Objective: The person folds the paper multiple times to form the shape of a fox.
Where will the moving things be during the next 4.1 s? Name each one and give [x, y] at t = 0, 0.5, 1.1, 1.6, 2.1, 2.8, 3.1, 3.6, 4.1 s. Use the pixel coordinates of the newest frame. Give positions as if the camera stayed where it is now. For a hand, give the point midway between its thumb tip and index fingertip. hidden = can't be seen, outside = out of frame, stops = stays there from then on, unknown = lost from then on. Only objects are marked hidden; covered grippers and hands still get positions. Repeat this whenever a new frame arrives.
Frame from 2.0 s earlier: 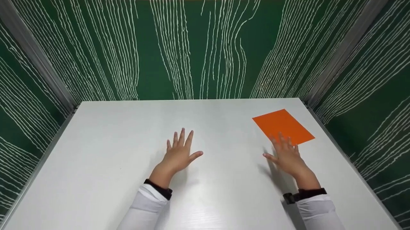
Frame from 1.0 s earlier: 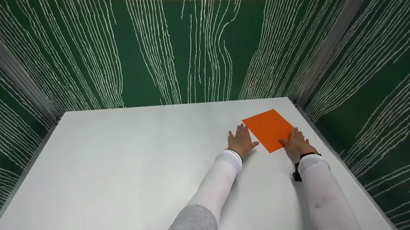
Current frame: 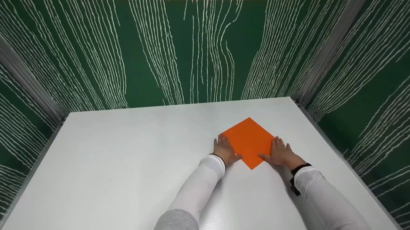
orange origami paper: [250, 142] [234, 151] [217, 167] [211, 175] [210, 175] [210, 174] [210, 175] stops
left hand: [243, 145] [226, 154] [207, 167] [200, 176] [199, 176] [200, 172] unknown
right hand: [273, 146] [257, 154] [236, 171] unknown

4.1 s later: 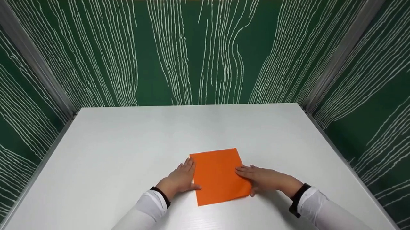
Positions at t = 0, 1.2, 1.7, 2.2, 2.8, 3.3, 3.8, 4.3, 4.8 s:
orange origami paper: [219, 176] [218, 173] [213, 172] [211, 169] stops
right hand: [251, 182] [252, 169] [236, 157] [224, 153] [220, 153] [220, 160] [218, 166] stops

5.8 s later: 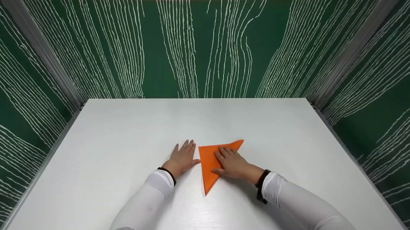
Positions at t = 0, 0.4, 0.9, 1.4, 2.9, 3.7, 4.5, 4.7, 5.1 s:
left hand: [206, 151] [219, 157] [224, 165] [224, 166] unknown

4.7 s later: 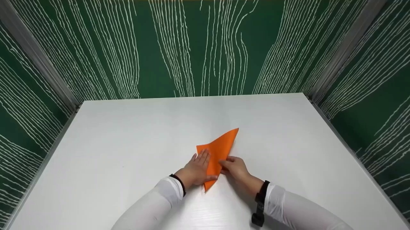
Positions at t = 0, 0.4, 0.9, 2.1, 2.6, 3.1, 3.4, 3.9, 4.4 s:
orange origami paper: [217, 155] [216, 155] [216, 152] [227, 145] [224, 144] [225, 143] [225, 138] stops
right hand: [228, 160] [229, 162] [230, 155] [238, 138] [236, 138] [240, 140] [246, 135] [251, 132] [264, 130]

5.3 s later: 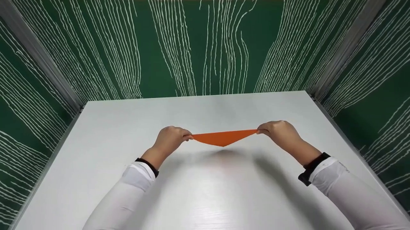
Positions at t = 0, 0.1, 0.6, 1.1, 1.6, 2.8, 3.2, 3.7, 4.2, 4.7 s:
orange origami paper: [224, 138] [223, 136] [223, 135] [225, 136] [228, 143] [223, 160] stops
left hand: [200, 136] [200, 135] [197, 135] [195, 131] [197, 133] [191, 148] [202, 141] [222, 157] stops
right hand: [267, 131] [267, 131] [269, 129] [271, 124] [272, 123] [260, 144] [260, 143] [260, 145] [250, 141] [239, 154]

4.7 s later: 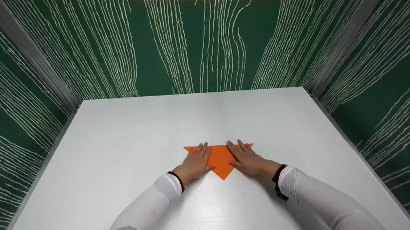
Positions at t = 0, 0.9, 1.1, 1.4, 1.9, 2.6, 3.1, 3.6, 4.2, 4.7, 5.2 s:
right hand: [237, 152] [233, 155] [231, 160] [230, 164] unknown

